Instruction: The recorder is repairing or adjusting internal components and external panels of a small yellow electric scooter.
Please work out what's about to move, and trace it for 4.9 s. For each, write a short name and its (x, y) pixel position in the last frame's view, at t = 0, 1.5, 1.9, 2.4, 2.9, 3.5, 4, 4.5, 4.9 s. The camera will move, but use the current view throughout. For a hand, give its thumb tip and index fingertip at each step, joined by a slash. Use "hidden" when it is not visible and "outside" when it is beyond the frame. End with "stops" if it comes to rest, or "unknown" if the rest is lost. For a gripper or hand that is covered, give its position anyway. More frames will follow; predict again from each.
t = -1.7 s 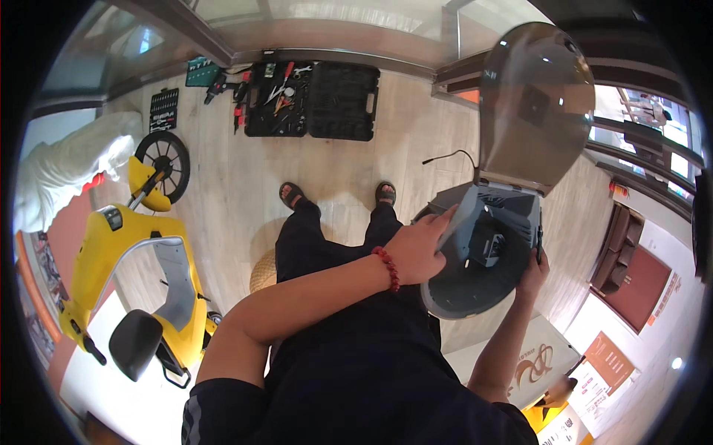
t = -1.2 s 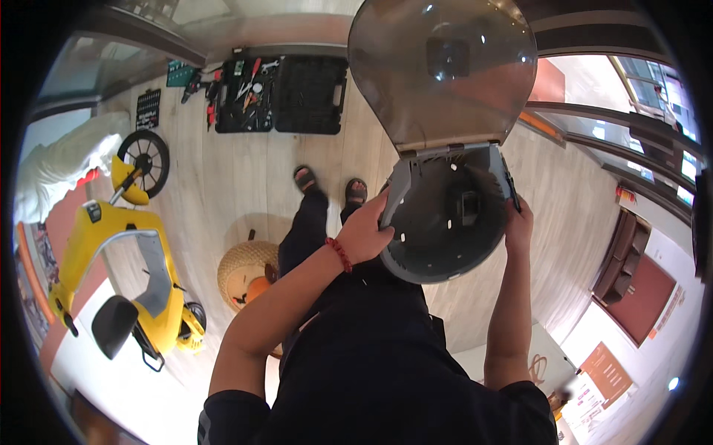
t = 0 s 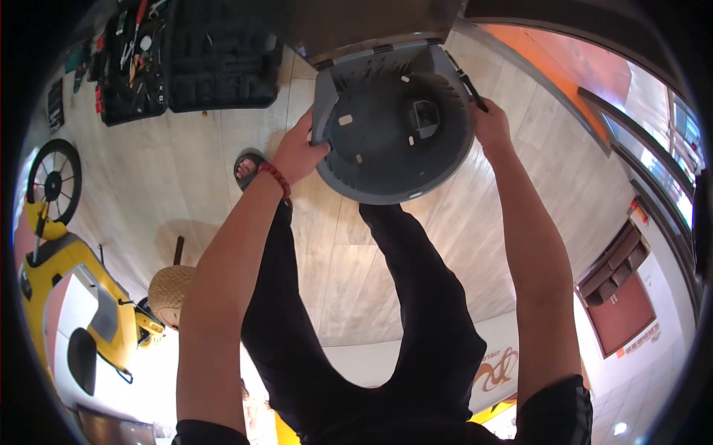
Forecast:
grey storage bin with tinted lid: (392, 117) (377, 83) stops
black-handled screwdriver: (472, 91) (491, 151) (501, 236) (258, 186) hidden hidden hidden hidden hidden
left hand: (325, 146)/(320, 104) (280, 174)/(274, 163) (212, 315)/(219, 312) unknown
right hand: (472, 104)/(468, 102) (478, 156)/(474, 161) (496, 253)/(492, 250) (266, 225)/(278, 212) (224, 102)/(243, 104) (49, 110)/(56, 105) unknown

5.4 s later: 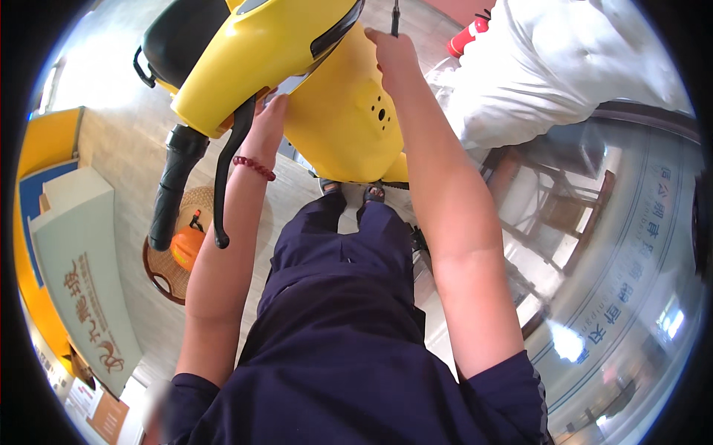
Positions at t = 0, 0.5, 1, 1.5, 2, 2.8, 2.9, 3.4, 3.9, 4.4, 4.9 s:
black-handled screwdriver: (396, 20) hidden hidden hidden hidden hidden hidden hidden (403, 265) (378, 300) (353, 333)
wicker chair: (178, 250) (178, 250) (178, 250) (178, 250) (178, 250) (178, 250) (178, 250) (178, 250) (178, 250) (201, 242) (196, 246)
left hand: (283, 96)/(281, 89) (280, 89)/(285, 85) (289, 81)/(293, 82) (289, 81)/(286, 81) (291, 74)/(288, 75) (270, 218)/(276, 210) (261, 234)/(268, 226) (212, 271)/(218, 267) (201, 304)/(204, 303) (179, 295)/(176, 302) (178, 283)/(178, 281)
right hand: (369, 32)/(375, 42) (344, 26)/(347, 33) (338, 24)/(341, 41) (327, 29)/(333, 34) (328, 32)/(337, 38) (339, 23)/(353, 22) (347, 23)/(360, 25) (448, 204)/(443, 215) (399, 269)/(399, 274) (374, 303)/(375, 309) (348, 341)/(350, 344)

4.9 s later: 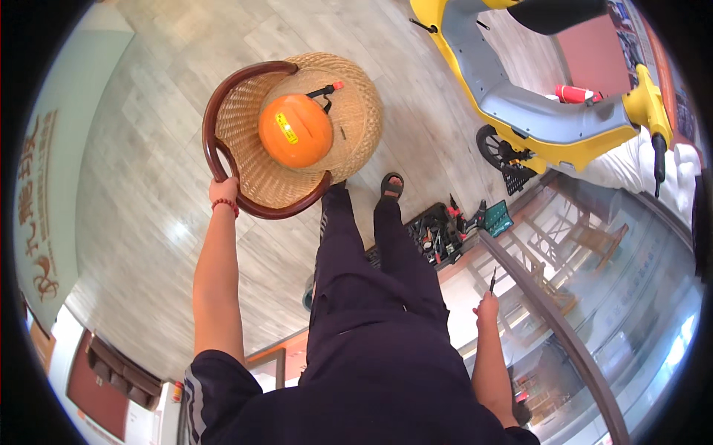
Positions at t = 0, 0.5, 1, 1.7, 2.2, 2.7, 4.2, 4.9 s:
black-handled screwdriver: (492, 284) (492, 270) (486, 248) (449, 224) (442, 222) (475, 176) (505, 141) (507, 144)
wicker chair: (292, 133) (251, 164) (246, 173) (300, 204) (370, 244) (370, 244) hidden hidden
left hand: (233, 180)/(227, 178) (192, 219)/(187, 218) (187, 234)/(183, 229) (361, 121)/(348, 113) (437, 39)/(428, 30) (483, 122)/(477, 121) (512, 131)/(511, 139) (516, 132)/(513, 140)
right hand: (487, 292)/(481, 296) (486, 276)/(482, 282) (480, 256)/(476, 261) (443, 227)/(433, 228) (433, 223)/(428, 223) (468, 181)/(464, 179) (498, 146)/(491, 145) (503, 149)/(498, 150)

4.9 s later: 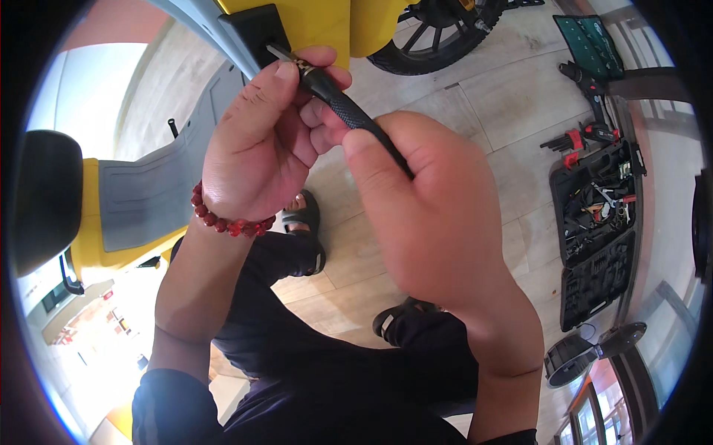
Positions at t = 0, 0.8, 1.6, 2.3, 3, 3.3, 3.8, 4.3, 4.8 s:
black-handled screwdriver: (340, 106) (330, 78) (362, 115) (359, 94) (358, 125) (363, 127) (369, 118) (379, 119) (368, 116)
left hand: (269, 67)/(325, 57) (299, 73)/(343, 62) (328, 94)/(365, 80) (324, 89)/(367, 59) (316, 89)/(351, 66) (325, 88)/(359, 66) (313, 89)/(359, 63) (338, 93)/(372, 66) (326, 92)/(360, 74)
right hand: (358, 143)/(371, 167) (379, 159)/(385, 102) (401, 153)/(382, 160) (391, 156)/(399, 102) (381, 161)/(418, 88) (415, 173)/(383, 127) (459, 147)/(412, 128) (447, 148)/(390, 124) (432, 149)/(402, 128)

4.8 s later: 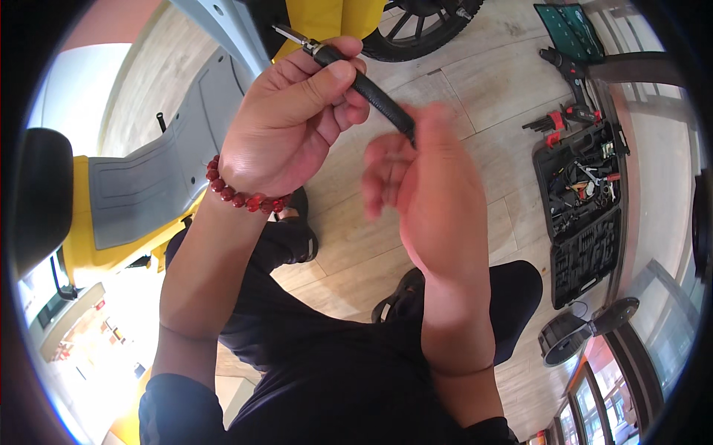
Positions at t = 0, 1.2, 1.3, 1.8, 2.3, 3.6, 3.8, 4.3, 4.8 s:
black-handled screwdriver: (365, 87) (362, 83) (362, 83) (358, 90) hidden (375, 214) (371, 218) (361, 226) (344, 216)
small black plastic cover: (265, 18) (265, 18) (265, 18) (265, 18) (280, 20) (440, 127) (444, 156) (463, 177) (493, 173)
left hand: (328, 65)/(357, 51) (336, 63)/(359, 40) (335, 63)/(361, 36) (343, 76)/(358, 45) (360, 83)/(369, 56) (378, 224)/(385, 212) (376, 230)/(380, 220) (367, 238)/(372, 226) (347, 231)/(355, 216)
right hand: (425, 113)/(396, 100) (408, 115)/(411, 91) (400, 114)/(420, 72) (422, 99)/(386, 99) (269, 47)/(314, 16) (444, 130)/(445, 118) (447, 159)/(448, 147) (468, 175)/(466, 167) (500, 165)/(496, 157)

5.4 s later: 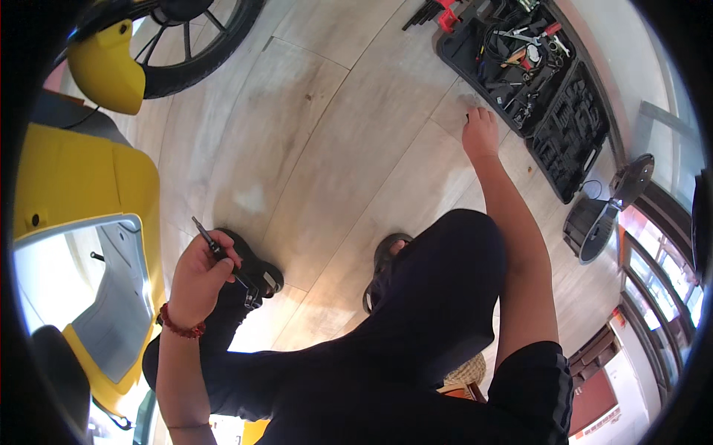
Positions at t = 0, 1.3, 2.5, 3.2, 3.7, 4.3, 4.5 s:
black-handled screwdriver: (226, 263) (213, 251) (228, 266) (334, 171) (441, 118) (425, 203) (425, 203)
small black plastic cover: (468, 117) (451, 117) (379, 44) (371, 48) stops
left hand: (230, 263)/(231, 244) (235, 256)/(238, 236) (235, 266)/(237, 246) (268, 218)/(262, 190) (272, 210)/(276, 186) (107, 223)/(111, 196) (96, 247)/(95, 219)
right hand: (469, 125)/(469, 112) (453, 119)/(451, 113) (387, 45)/(390, 36) (341, 180)/(352, 182) (446, 127)/(453, 124) unknown

